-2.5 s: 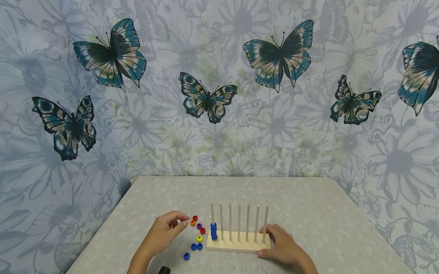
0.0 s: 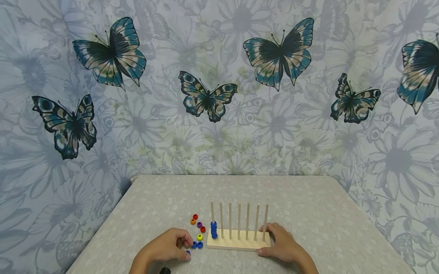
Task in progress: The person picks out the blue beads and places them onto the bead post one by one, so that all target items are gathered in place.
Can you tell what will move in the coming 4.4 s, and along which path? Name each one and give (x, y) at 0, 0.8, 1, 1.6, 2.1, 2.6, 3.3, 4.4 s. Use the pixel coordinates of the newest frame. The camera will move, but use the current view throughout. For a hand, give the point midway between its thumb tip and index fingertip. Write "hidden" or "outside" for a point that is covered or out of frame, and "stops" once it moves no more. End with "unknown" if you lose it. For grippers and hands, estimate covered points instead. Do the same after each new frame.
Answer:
blue bead: (187, 253) (187, 254) (187, 253) (187, 251) (187, 250) (187, 238) (183, 220) (186, 193)
left hand: (185, 251) (184, 254) (183, 254) (184, 253) (183, 250) (184, 239) (180, 221) (183, 194)

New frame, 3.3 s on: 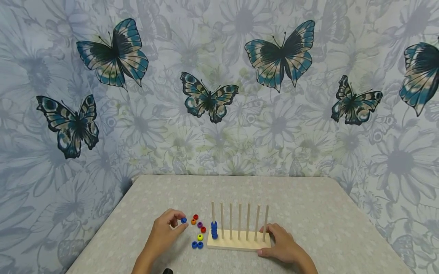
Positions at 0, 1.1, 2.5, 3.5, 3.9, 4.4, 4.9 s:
blue bead: (184, 220) (187, 193) (204, 192) (210, 198) (211, 199) stops
left hand: (181, 221) (184, 194) (202, 193) (208, 200) (209, 201) stops

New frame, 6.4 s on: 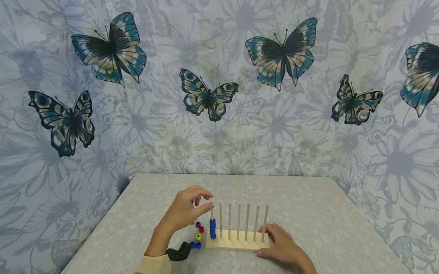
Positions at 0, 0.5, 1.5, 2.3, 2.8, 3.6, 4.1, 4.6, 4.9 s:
left hand: (208, 202) (201, 197) (186, 208) (189, 217) (188, 224) (187, 230) (187, 237) (188, 243) (187, 245)

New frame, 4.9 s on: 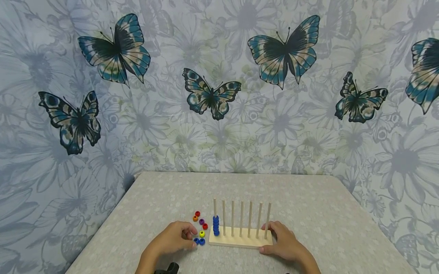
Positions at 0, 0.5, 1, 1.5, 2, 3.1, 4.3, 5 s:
blue bead: (196, 241) (196, 241) (196, 241) (197, 241) (196, 240) (198, 229) (198, 214) (202, 206)
left hand: (191, 241) (192, 242) (191, 243) (192, 243) (192, 243) (193, 230) (194, 216) (198, 208)

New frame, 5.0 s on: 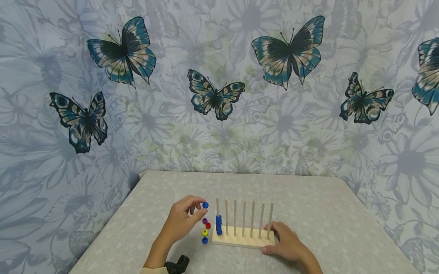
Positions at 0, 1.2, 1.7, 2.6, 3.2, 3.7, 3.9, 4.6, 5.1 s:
blue bead: (205, 205) (214, 196) (216, 197) (217, 198) (217, 199) (218, 214) stops
left hand: (201, 207) (210, 198) (212, 199) (214, 199) (213, 200) (213, 200) (213, 200) (205, 203) (201, 207)

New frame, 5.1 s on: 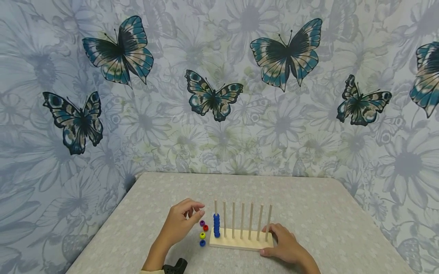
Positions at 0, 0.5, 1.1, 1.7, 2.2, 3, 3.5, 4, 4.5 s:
left hand: (199, 209) (197, 213) (198, 216) (199, 231) (198, 241) (198, 245) stops

